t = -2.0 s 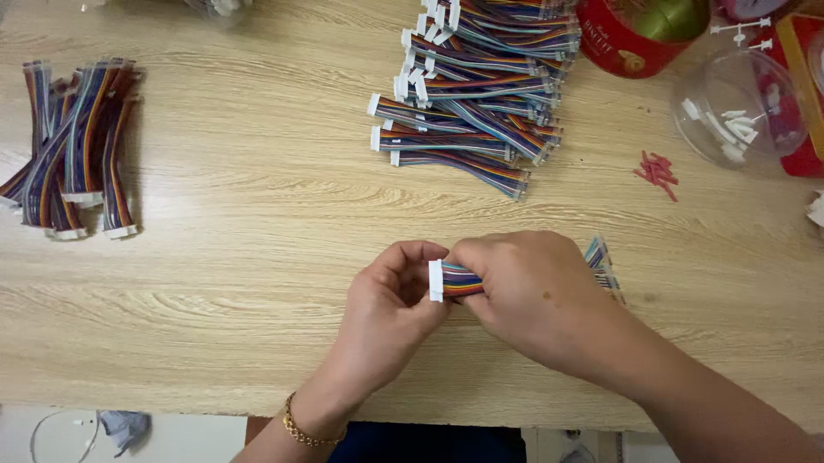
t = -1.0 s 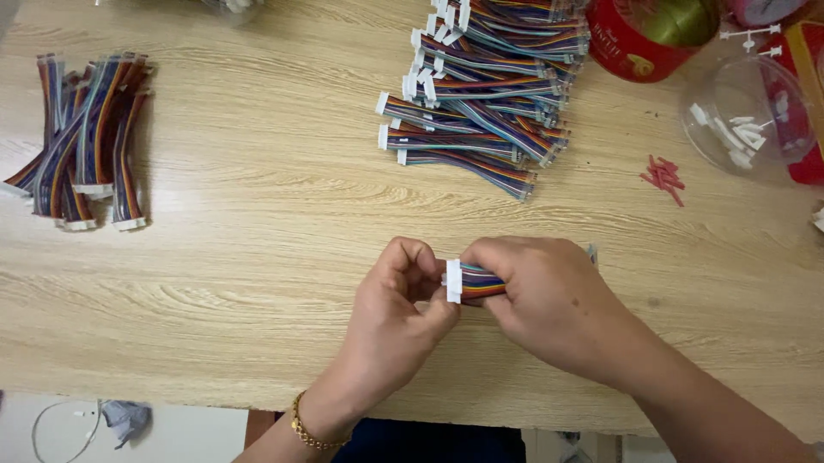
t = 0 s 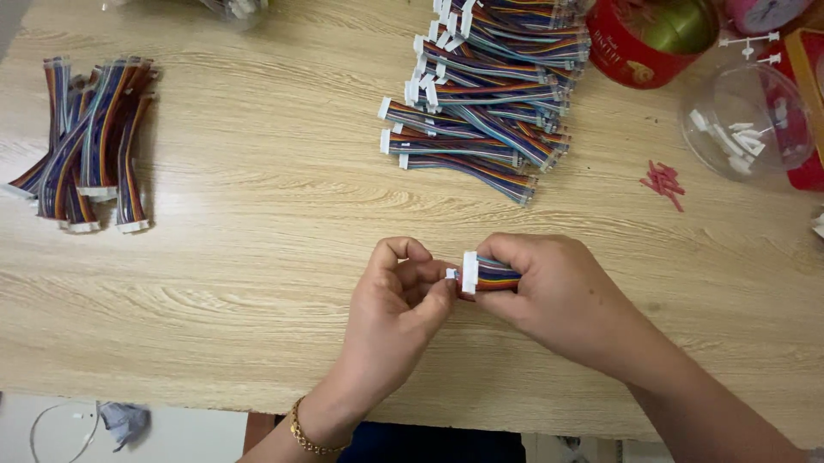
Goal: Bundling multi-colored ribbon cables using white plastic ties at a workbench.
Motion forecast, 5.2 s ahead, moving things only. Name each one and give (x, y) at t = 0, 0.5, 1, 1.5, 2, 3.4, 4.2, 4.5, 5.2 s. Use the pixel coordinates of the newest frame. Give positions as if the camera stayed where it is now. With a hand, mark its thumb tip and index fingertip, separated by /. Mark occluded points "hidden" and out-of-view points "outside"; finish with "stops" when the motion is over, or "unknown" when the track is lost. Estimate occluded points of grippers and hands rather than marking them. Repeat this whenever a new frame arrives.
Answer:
rainbow ribbon cable with white connector: (466, 293) (448, 281) (484, 308) (476, 302) (479, 303) (484, 303) (487, 306) (493, 309) (463, 288)
left hand: (447, 283)/(429, 262) (450, 281)/(424, 265) (446, 282)/(428, 263) (450, 281)/(431, 261) (455, 293)/(432, 259) (456, 293)/(443, 265) (451, 294)/(459, 262) (452, 293)/(462, 263) (460, 297)/(465, 263)
right hand: (466, 296)/(473, 266) (462, 299)/(459, 273) (456, 284)/(455, 277) (460, 290)/(460, 266) (461, 290)/(460, 278) (465, 287)/(462, 279) (464, 284)/(466, 274) (462, 282)/(468, 279) (466, 290)/(465, 272)

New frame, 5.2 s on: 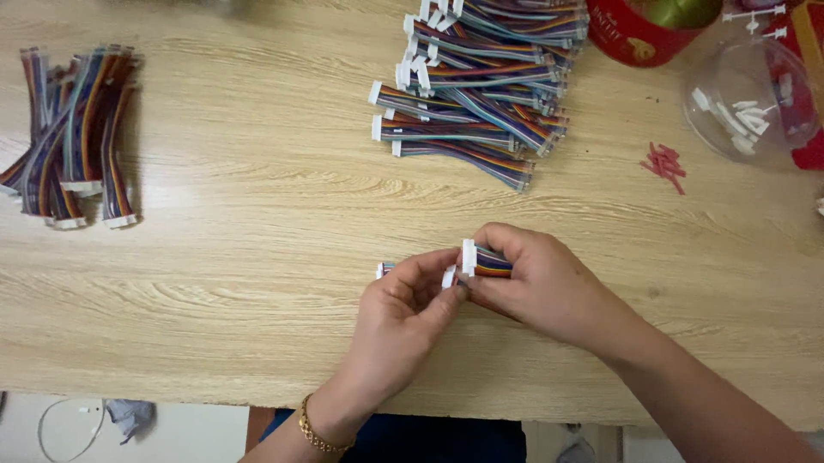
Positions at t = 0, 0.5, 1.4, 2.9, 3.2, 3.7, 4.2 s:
rainbow ribbon cable with wide white connector: (496, 262) (488, 275) (490, 284) (499, 280) (501, 279) (500, 285) (494, 283)
left hand: (458, 290)/(463, 256) (445, 273)/(449, 253) (454, 295)/(463, 269) (458, 293)/(462, 266) (453, 288)/(462, 261) (453, 292)/(466, 274) (450, 291)/(457, 263)
right hand: (464, 284)/(463, 266) (483, 286)/(497, 279) (471, 287)/(496, 290) (471, 290)/(499, 284) (477, 283)/(493, 277) (474, 292)/(491, 292) (472, 291)/(483, 291)

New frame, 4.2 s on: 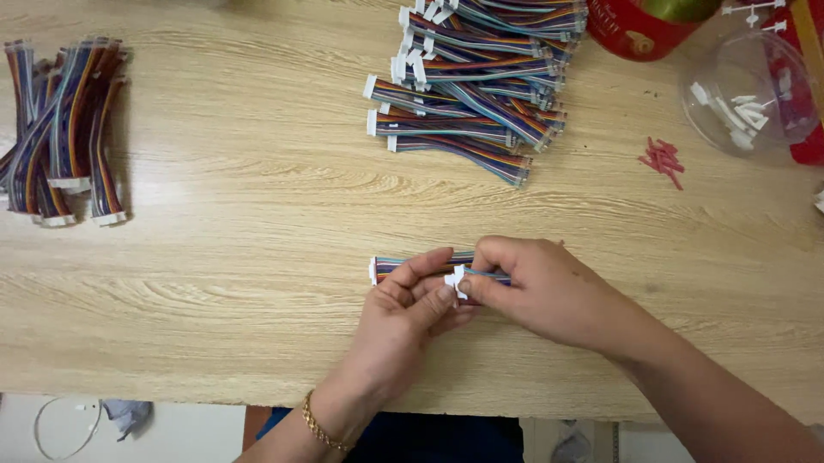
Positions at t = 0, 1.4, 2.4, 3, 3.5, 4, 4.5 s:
rainbow ribbon cable with wide white connector: (489, 279) (484, 279) (480, 256) (491, 253) (490, 255) (489, 255) (496, 256)
rainbow ribbon cable with white connector: (452, 283) (446, 277) (439, 252) (451, 252) (448, 254) stops
left hand: (445, 287)/(452, 259) (442, 280)/(450, 265) (414, 247)/(427, 233) (414, 247)/(426, 234) (424, 252)/(431, 241) (426, 251)/(433, 238) (417, 248)/(424, 233)
right hand: (467, 288)/(478, 287) (463, 285)/(480, 279) (442, 278)/(432, 236) (457, 280)/(440, 237) (448, 282)/(443, 242) (448, 280)/(444, 237) (464, 281)/(461, 237)

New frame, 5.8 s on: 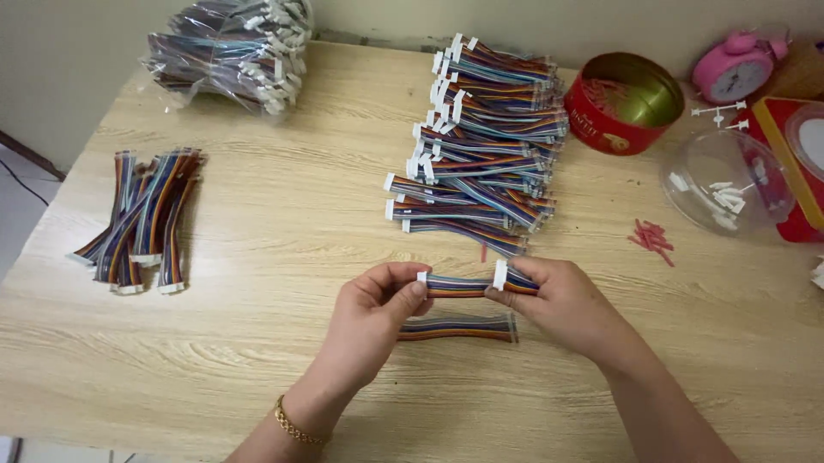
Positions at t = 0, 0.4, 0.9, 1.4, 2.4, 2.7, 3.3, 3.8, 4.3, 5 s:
rainbow ribbon cable with wide white connector: (520, 280) (508, 278) (567, 221) (502, 248) (535, 306) (516, 305) (491, 296) (470, 305) (471, 305) (599, 314)
rainbow ribbon cable with white connector: (474, 287) (466, 274) (439, 246) (404, 230) (481, 257) (494, 265) (487, 264) (521, 271) (505, 277) (485, 272)
small pink plastic strip: (483, 253) (483, 253) (483, 253) hidden hidden hidden (467, 260) hidden hidden hidden
left hand: (419, 283)/(429, 273) (418, 258)/(417, 251) (376, 258)/(380, 250) (341, 252)/(347, 242) (407, 266)/(413, 253) (420, 274)/(426, 261) (428, 275)/(430, 255) (434, 289)/(440, 269) (434, 285)/(434, 271) (422, 254)/(423, 247)
right hand: (489, 296)/(486, 282) (480, 288)/(496, 284) (533, 222)/(538, 202) (478, 252)/(504, 255) (505, 289)/(504, 284) (479, 303)/(477, 295) (463, 308)/(469, 248) (458, 312)/(449, 257) (452, 314)/(452, 253) (554, 274)/(564, 281)

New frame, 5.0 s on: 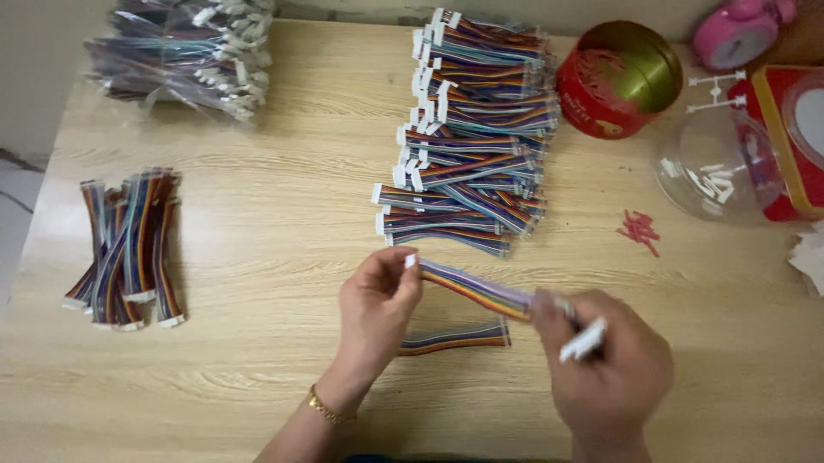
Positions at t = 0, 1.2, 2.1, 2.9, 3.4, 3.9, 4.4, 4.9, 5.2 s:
rainbow ribbon cable with wide white connector: (587, 341) (454, 308) (474, 318) (469, 315) (477, 312) (486, 308) (488, 324) (493, 313) (487, 311)
rainbow ribbon cable with white connector: (479, 289) (509, 277) (522, 281) (527, 282) (518, 283) (534, 280) (533, 284) (532, 284) (551, 285)
small pink plastic strip: hidden hidden (439, 298) (440, 297) (440, 296) (449, 293) (452, 304) (454, 292) (459, 285)
left hand: (417, 268)/(419, 259) (426, 285)/(426, 268) (427, 294)/(433, 271) (433, 293)/(431, 258) (432, 292)/(435, 265) (435, 284)/(436, 256) (445, 302)/(446, 260) (445, 288)/(447, 249) (436, 281)/(437, 248)
right hand: (545, 299)/(554, 307) (457, 315)/(431, 264) (470, 328)/(442, 280) (470, 329)/(442, 273) (463, 330)/(438, 281) (459, 326)/(454, 278) (490, 335)/(452, 282) (480, 325)/(456, 273) (484, 330)/(462, 269)

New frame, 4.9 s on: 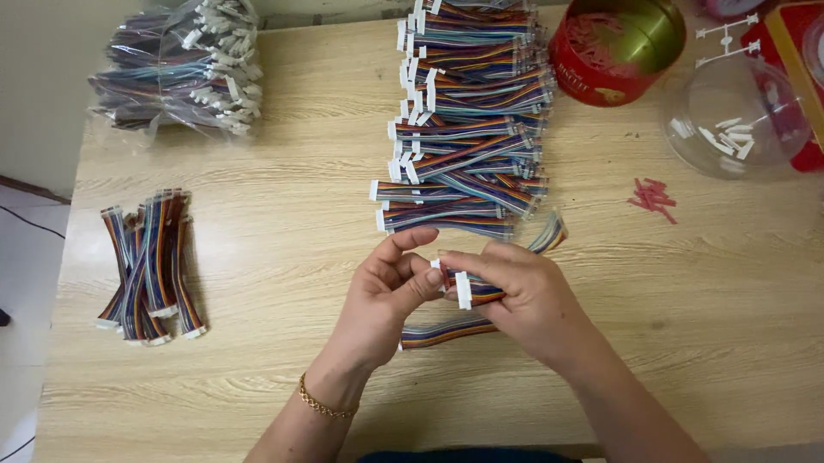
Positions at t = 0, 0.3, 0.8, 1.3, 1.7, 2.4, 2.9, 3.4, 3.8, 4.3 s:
rainbow ribbon cable with wide white connector: (487, 291) (479, 290) (474, 321) (478, 322) (580, 275) (565, 294) (576, 283) (553, 298) (552, 308) (497, 308)
rainbow ribbon cable with white connector: (521, 257) (541, 256) (548, 285) (545, 283) (447, 249) (441, 266) (440, 266) (447, 269) (454, 272) (452, 258)
small pink plastic strip: (445, 275) (448, 268) (446, 281) (444, 295) hidden hidden (543, 288) hidden hidden hidden
left hand: (436, 273)/(434, 235) (426, 267)/(424, 235) (437, 287)/(428, 241) (432, 290)/(421, 247) (373, 268)/(370, 247) (376, 275)/(380, 264) (378, 279)/(382, 263) (393, 285)/(394, 264) (405, 282)/(404, 259) (409, 268)/(413, 249)
right hand: (477, 305)/(443, 257) (480, 309)/(447, 252) (486, 328)/(448, 271) (467, 340)/(451, 276) (543, 281)/(553, 240) (564, 294)/(545, 277) (558, 296)/(564, 274) (554, 304)/(553, 286) (520, 287)/(510, 270) (472, 268)/(460, 270)

